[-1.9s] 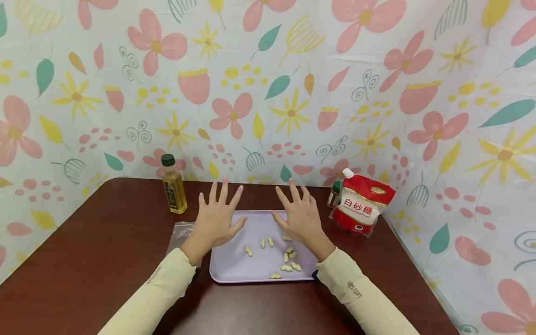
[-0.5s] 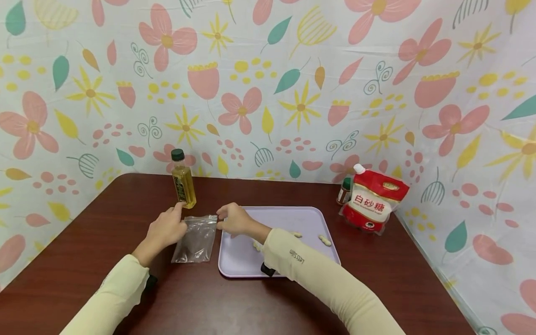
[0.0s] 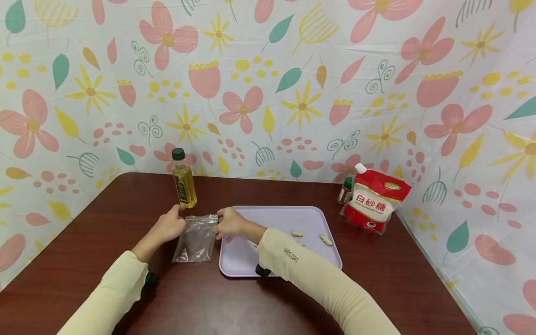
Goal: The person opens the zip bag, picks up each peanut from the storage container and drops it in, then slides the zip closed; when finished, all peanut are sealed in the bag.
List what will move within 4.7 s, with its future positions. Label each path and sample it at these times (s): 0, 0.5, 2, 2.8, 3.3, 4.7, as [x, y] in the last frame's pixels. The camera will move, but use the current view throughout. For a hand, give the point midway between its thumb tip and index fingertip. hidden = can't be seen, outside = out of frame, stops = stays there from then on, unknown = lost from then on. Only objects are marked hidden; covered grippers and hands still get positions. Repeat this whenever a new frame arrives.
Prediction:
clear plastic zip bag: [195, 239] [190, 239] [203, 234] [226, 230] [230, 231] [243, 229]
left hand: [191, 214] [192, 213] [225, 212] [247, 217] [257, 220] [264, 221]
right hand: [224, 221] [224, 220] [232, 225] [247, 219] [250, 222] [253, 220]

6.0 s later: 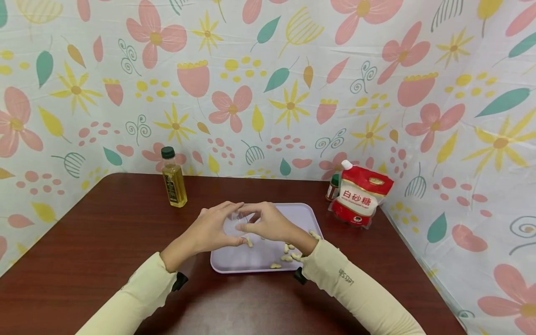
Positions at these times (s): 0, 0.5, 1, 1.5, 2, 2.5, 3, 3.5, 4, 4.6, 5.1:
peanut in shell: [249, 241] [249, 241] [249, 241] [249, 241] [247, 241] [246, 238] [248, 223] [244, 216] [236, 219] hidden hidden
left hand: [255, 222] [245, 218] stops
right hand: [244, 221] [254, 217] [254, 229] [257, 238] [258, 245] [259, 239] [260, 225] [256, 218] [247, 220] [257, 220] [272, 226]

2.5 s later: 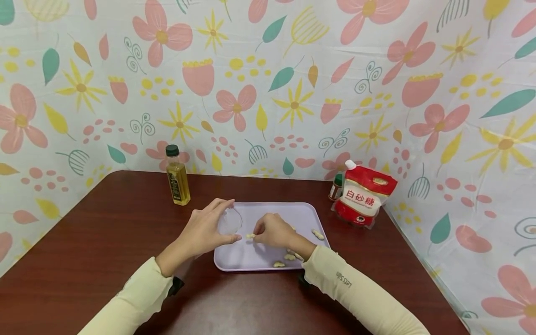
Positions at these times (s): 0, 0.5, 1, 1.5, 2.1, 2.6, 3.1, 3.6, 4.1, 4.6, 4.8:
peanut in shell: [250, 236] [252, 222] [249, 214] [241, 217] hidden hidden hidden hidden hidden hidden hidden
peanut in shell: [274, 233] [274, 233] [274, 233] [274, 233] [274, 233] [274, 233] [274, 233] [273, 230] [271, 228] [263, 216] [258, 216]
right hand: [262, 238] [264, 224] [260, 217] [251, 218] [261, 219] [276, 225] [280, 229] [281, 233] [280, 231] [269, 220] [265, 219]

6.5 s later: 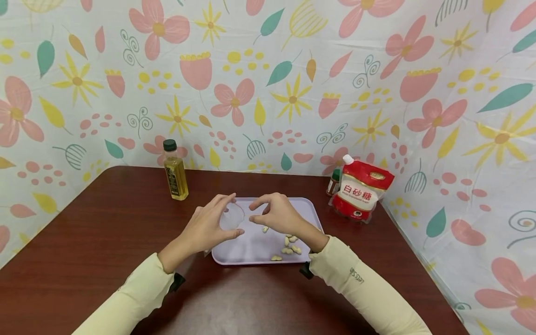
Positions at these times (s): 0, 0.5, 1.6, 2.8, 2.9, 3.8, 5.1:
peanut in shell: [265, 229] [265, 229] [264, 229] [241, 214] [238, 216] hidden hidden
right hand: [258, 216] [268, 222] [275, 229] [252, 217] [250, 218] [271, 235] [283, 258]

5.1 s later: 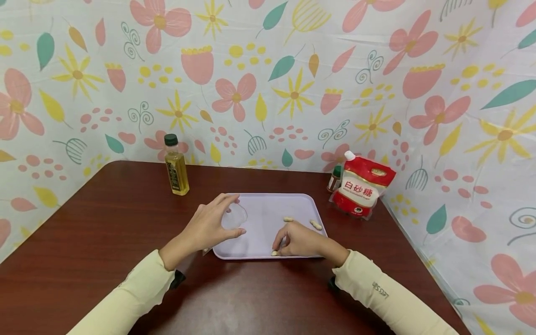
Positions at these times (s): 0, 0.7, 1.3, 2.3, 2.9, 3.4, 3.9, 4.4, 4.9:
peanut in shell: [276, 253] [274, 250] [256, 220] hidden hidden hidden hidden hidden hidden
peanut in shell: [288, 246] [288, 246] [288, 246] [288, 246] [288, 246] [288, 246] [288, 246] [287, 246] [277, 236]
right hand: [284, 254] [283, 251] [266, 222] [251, 211] [271, 224] [288, 236] [295, 245] [296, 248] [287, 238]

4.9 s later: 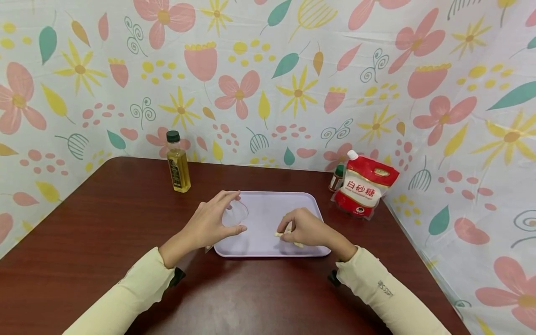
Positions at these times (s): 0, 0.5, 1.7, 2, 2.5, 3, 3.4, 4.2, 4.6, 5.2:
peanut in shell: [279, 234] [261, 219] [240, 209] hidden hidden hidden hidden hidden hidden hidden
right hand: [289, 237] [270, 222] [249, 212] [249, 212] [258, 214] [268, 218] [281, 225] [304, 238] [307, 243] [306, 247]

